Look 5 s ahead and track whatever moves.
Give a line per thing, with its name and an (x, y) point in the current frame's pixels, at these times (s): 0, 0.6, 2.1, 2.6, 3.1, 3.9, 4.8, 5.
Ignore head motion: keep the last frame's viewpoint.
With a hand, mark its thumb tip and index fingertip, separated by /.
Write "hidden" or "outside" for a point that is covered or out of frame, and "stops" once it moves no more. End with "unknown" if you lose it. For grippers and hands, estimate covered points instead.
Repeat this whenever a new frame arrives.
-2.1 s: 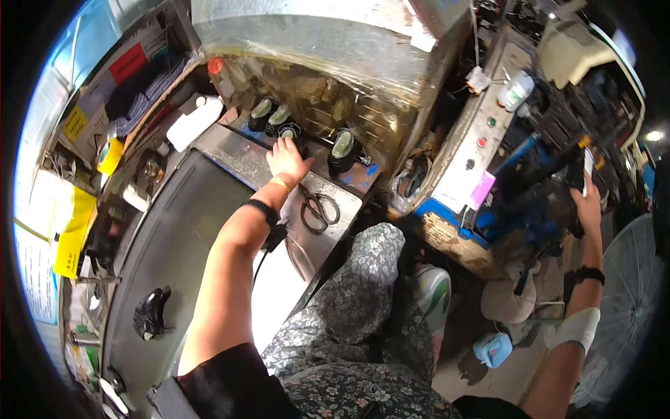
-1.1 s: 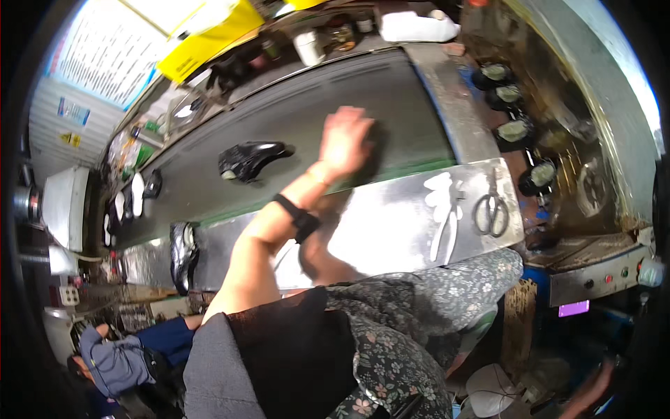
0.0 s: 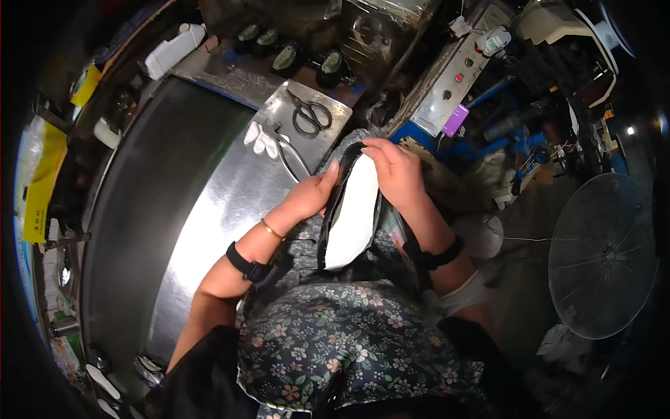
black leather shoe with white insole: (350, 209) (353, 212) (329, 214) (324, 210) (251, 169) (269, 172) (266, 158) (250, 164)
black leather shoe with white insole: hidden (554, 146) (554, 146) (554, 146) (554, 146) (379, 154) (320, 67) (299, 61)
left hand: (338, 164)/(335, 187) (354, 155)/(352, 152) (311, 169)/(308, 185) (313, 207)/(295, 189) (275, 211)/(237, 184) (326, 131)/(347, 129) (278, 168)/(247, 147) (252, 158)/(235, 147)
right hand: (370, 151)/(370, 144) (364, 163)/(363, 154) (340, 195)/(345, 192) (334, 204)/(341, 187) (472, 127)/(465, 115) (395, 213)/(423, 166) (321, 73)/(331, 65) (276, 141)/(280, 123)

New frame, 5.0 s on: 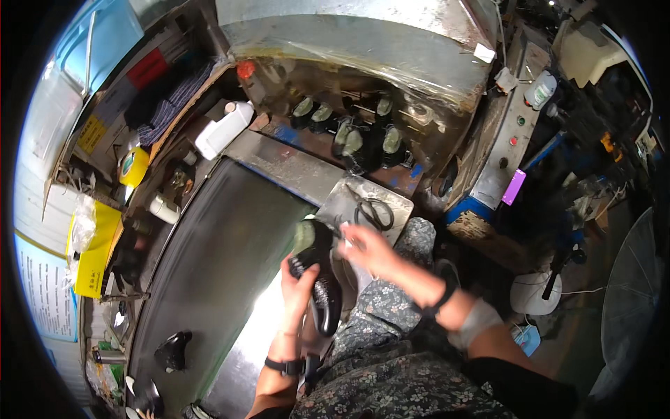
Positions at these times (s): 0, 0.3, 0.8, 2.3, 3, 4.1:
black leather shoe with white insole: (317, 274) (435, 253) (613, 199) (607, 158) stops
left hand: (318, 265)/(300, 250) (388, 304)/(376, 262) (371, 328)/(372, 318) (384, 320)/(385, 311) (393, 327)/(394, 319) (388, 331)/(390, 322)
right hand: (341, 248)/(344, 224) (467, 280)/(454, 249) (612, 205)/(620, 190) (605, 172)/(611, 153) (603, 171)/(609, 149) (609, 165)/(618, 152)

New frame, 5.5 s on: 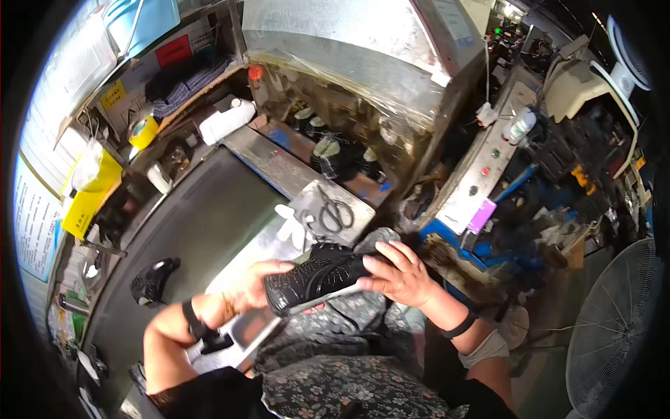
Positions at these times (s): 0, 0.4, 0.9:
black leather shoe with white insole: (317, 280) (278, 144) (288, 172)
black leather shoe with white insole: (334, 158) (334, 158) (362, 194)
black leather shoe on green last: (321, 150) (321, 150) (342, 176)
left hand: (293, 248)/(326, 267) (273, 151)/(268, 141) (365, 212)/(361, 182)
right hand: (379, 285)/(368, 278) (334, 270)/(329, 261) (344, 326)/(340, 319)

